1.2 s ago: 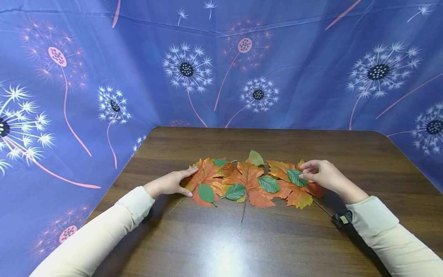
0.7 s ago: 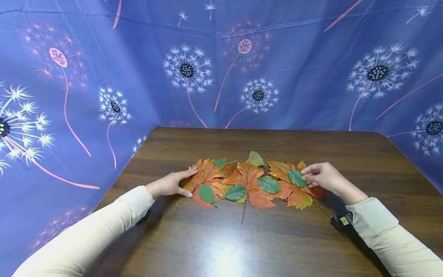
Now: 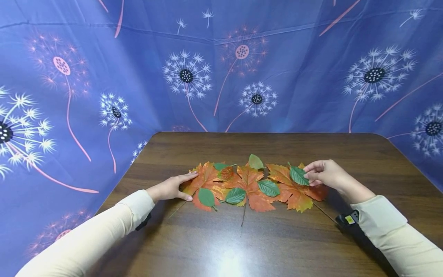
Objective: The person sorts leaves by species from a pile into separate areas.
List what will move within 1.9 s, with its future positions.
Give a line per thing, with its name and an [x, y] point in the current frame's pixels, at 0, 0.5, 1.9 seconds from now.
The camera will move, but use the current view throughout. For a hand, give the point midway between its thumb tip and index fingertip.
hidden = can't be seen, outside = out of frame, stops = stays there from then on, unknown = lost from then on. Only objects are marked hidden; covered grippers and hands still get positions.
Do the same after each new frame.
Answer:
dark green veined leaf: [299, 176] [301, 170] [326, 152]
right hand: [309, 176] [313, 170] [337, 153]

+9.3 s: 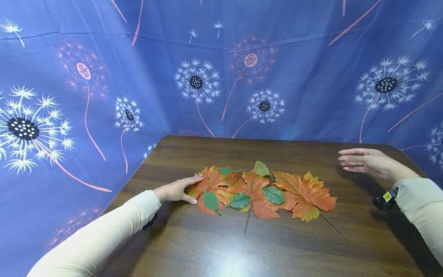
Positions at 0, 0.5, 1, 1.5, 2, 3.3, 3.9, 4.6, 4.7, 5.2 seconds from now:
right hand: [351, 157] [340, 158] [329, 159] [320, 163] [314, 166] [290, 177] [283, 185] [279, 191] stops

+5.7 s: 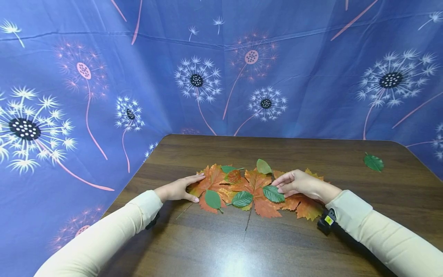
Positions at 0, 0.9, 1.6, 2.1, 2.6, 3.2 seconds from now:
dark green veined leaf: [273, 194] [273, 187] [278, 179] [282, 174] [288, 171] [297, 166]
right hand: [280, 189] [281, 184] [286, 176] [291, 171] [298, 169] [308, 166]

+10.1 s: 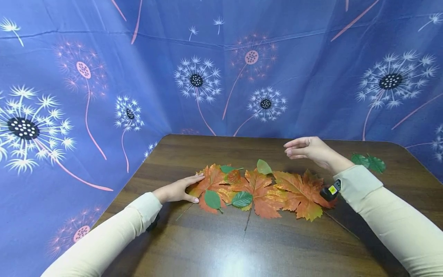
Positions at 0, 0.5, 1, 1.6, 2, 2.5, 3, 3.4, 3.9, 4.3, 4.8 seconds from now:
dark green veined leaf: [242, 199] [242, 199] [242, 199] [242, 199] [242, 201] [242, 199] [241, 197] [244, 188] [253, 170] [265, 163] [281, 158]
right hand: [292, 151] [264, 166] [249, 182] [247, 196] [248, 197] [247, 195] [247, 194] [254, 187] [263, 170] [276, 165] [292, 159]

